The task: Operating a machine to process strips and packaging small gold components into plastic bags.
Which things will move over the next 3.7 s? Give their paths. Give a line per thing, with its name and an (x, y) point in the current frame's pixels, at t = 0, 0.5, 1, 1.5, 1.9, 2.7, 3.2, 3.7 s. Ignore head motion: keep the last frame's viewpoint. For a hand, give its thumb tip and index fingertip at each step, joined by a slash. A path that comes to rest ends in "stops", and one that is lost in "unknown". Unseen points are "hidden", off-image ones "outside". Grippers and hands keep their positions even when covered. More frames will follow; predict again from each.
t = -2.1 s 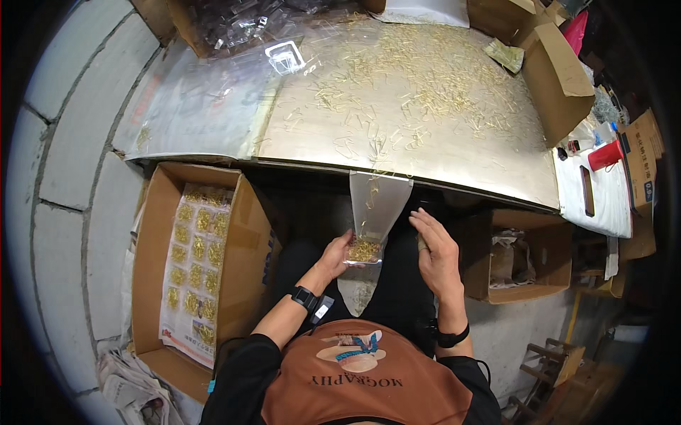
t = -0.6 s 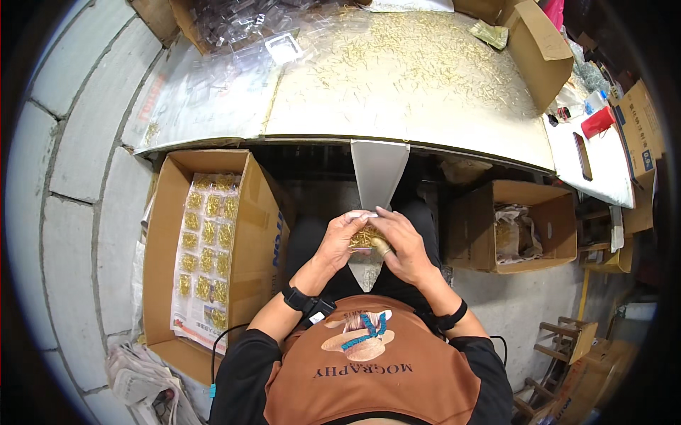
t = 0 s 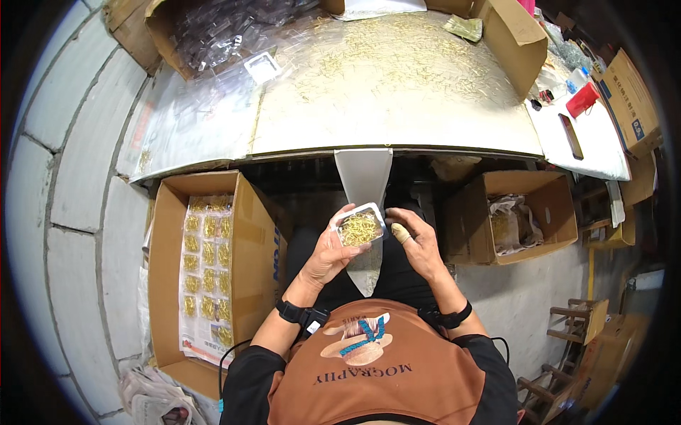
clear plastic tray for gold pins: (359, 227) (363, 240) (357, 231) (363, 239) (361, 240) (339, 229) (332, 237) (336, 245)
left hand: (358, 254)/(356, 207) (358, 231)/(365, 223) (342, 220)/(354, 215) (357, 228)/(364, 223) (349, 223)/(363, 221) (310, 220)/(329, 218) (315, 242)/(327, 218) (322, 231)/(330, 222)
right hand: (394, 228)/(392, 209) (379, 228)/(381, 226) (377, 252)/(379, 236) (375, 248)/(374, 243) (375, 238)/(371, 224) (340, 266)/(319, 243) (352, 245)/(342, 215) (340, 253)/(327, 223)

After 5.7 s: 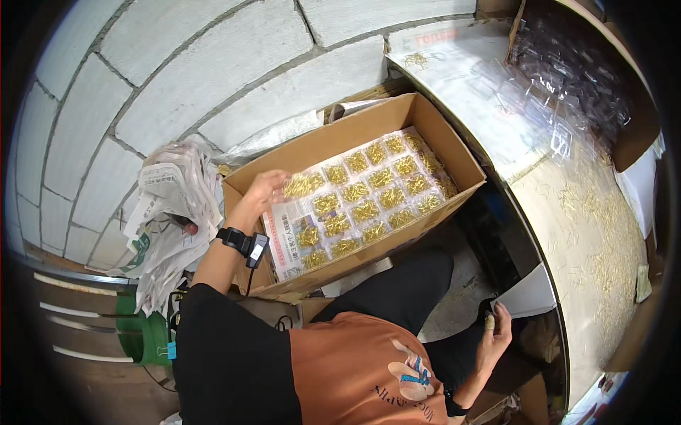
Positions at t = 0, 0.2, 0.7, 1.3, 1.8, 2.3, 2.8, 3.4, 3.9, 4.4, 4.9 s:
clear plastic tray for gold pins: (299, 186) (295, 206) (408, 234) stops
clear plastic tray for gold pins: hidden hidden hidden hidden (536, 121) (535, 195) (457, 293) (475, 315) (457, 305) (452, 301) (459, 303)
left hand: (285, 174)/(292, 174) (287, 199)/(290, 199) (278, 206)/(277, 206) (367, 143)/(365, 146) (544, 151)/(540, 117) (540, 170)/(554, 169) (464, 272)/(464, 281) (487, 291)/(488, 307) (467, 295)/(466, 299) (461, 283)/(461, 295) (469, 281)/(469, 296)
right hand: (493, 318)/(498, 306) (479, 319)/(484, 305) (463, 325)/(469, 314) (495, 325)/(504, 315) (549, 262)/(560, 246) (568, 243)/(579, 237) (560, 249)/(576, 241) (527, 339)/(539, 321) (545, 320)/(553, 306) (569, 229)/(580, 225) (552, 256)/(578, 260)

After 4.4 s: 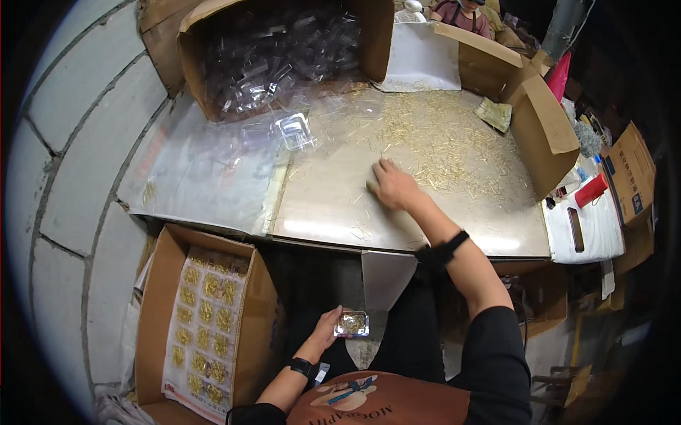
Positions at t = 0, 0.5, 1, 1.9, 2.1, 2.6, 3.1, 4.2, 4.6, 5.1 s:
clear plastic tray for gold pins: (351, 324) (357, 320) (368, 312) (363, 331) (365, 327) (365, 330) (360, 326) (353, 322) (336, 323) (359, 321)
left hand: (341, 307)/(353, 312) (344, 301)/(358, 307) (355, 293)/(368, 299) (352, 310)/(368, 309) (351, 311)/(365, 309) (357, 320)/(367, 310) (361, 330)/(363, 305) (346, 308)/(354, 306) (338, 313)/(339, 311) (349, 302)/(359, 309)
right hand: (372, 183)/(381, 165) (376, 223)/(405, 195) (354, 240)/(345, 222) (365, 344)/(369, 317) (370, 342)/(365, 329) (374, 341)/(369, 321) (372, 335)/(366, 316) (379, 339)/(372, 318) (416, 264)/(419, 241) (410, 244)/(410, 224)

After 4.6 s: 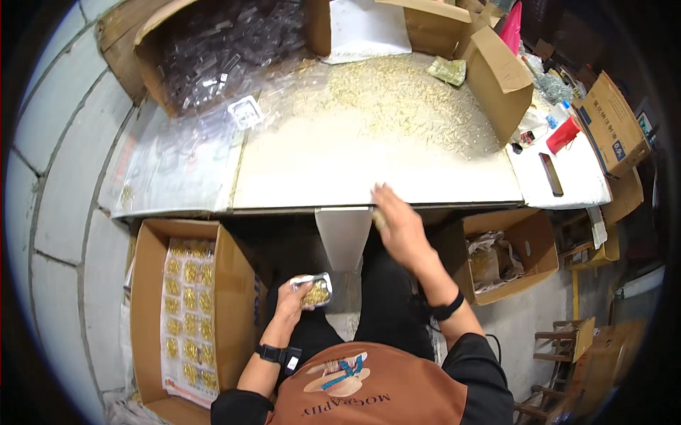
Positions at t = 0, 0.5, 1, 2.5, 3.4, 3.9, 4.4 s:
clear plastic tray for gold pins: (313, 291) (336, 287) (348, 281) (343, 290) (347, 288) (321, 287) (162, 358)
left hand: (313, 282)/(314, 279) (323, 269)/(336, 275) (335, 261)/(348, 263) (331, 274)/(342, 269) (329, 271)/(346, 271) (297, 268)/(316, 268) (152, 357)/(154, 353)
right hand: (376, 218)/(374, 195) (369, 200)/(366, 180) (344, 224)/(339, 204) (355, 304)/(349, 269) (361, 293)/(357, 263) (360, 278)/(356, 249) (365, 253)/(361, 231)

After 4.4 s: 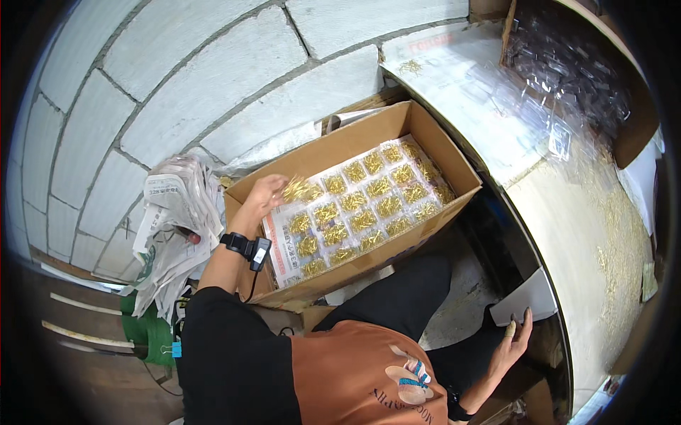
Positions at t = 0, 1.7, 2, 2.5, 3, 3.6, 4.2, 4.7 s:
clear plastic tray for gold pins: (295, 190) hidden hidden (297, 209) stops
clear plastic tray for gold pins: hidden (554, 131) (553, 208) (459, 275) (476, 315) (474, 320) (467, 315) (461, 320)
left hand: (285, 179)/(290, 178) (556, 149)/(559, 124) (566, 180)/(573, 191) (466, 257)/(470, 269) (490, 289)/(490, 307) (489, 294)/(489, 313) (480, 296)/(482, 305) (477, 295)/(476, 317)
right hand: (514, 324)/(530, 309) (582, 365)/(595, 358) (598, 277)/(608, 280) (592, 280)/(606, 276) (544, 269)/(558, 259) (520, 354)/(531, 336) (527, 289)/(544, 277) (487, 352)/(498, 338)

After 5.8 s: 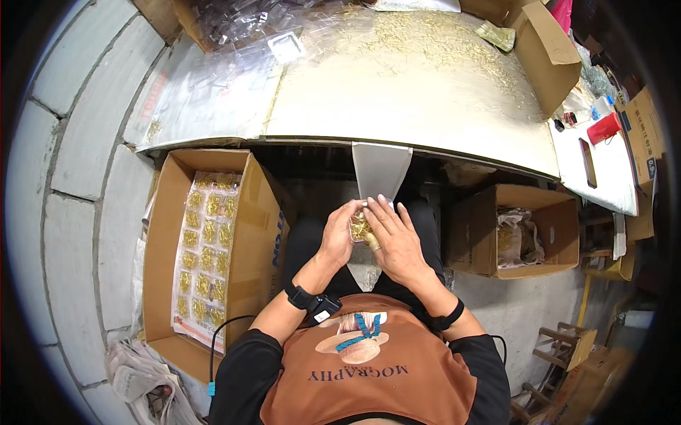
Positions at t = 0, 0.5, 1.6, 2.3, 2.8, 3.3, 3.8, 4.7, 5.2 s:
clear plastic tray for gold pins: (364, 223) (369, 217) (359, 216) (338, 226) (350, 232) (356, 232) (378, 225) (362, 241) (360, 234)
left hand: (353, 206)/(369, 204) (356, 207)/(370, 200) (339, 199)/(360, 198) (329, 214)/(337, 214) (338, 214)/(351, 221) (343, 213)/(356, 220) (370, 207)/(383, 208) (364, 223)/(371, 221) (356, 215)/(368, 216)
right hand: (376, 238)/(370, 209) (386, 226)/(390, 194) (379, 234)/(374, 205) (390, 107)/(390, 84) (404, 117)/(402, 99) (435, 106)/(444, 90) (378, 183)/(374, 157) (374, 244)/(364, 218) (377, 245)/(372, 224)

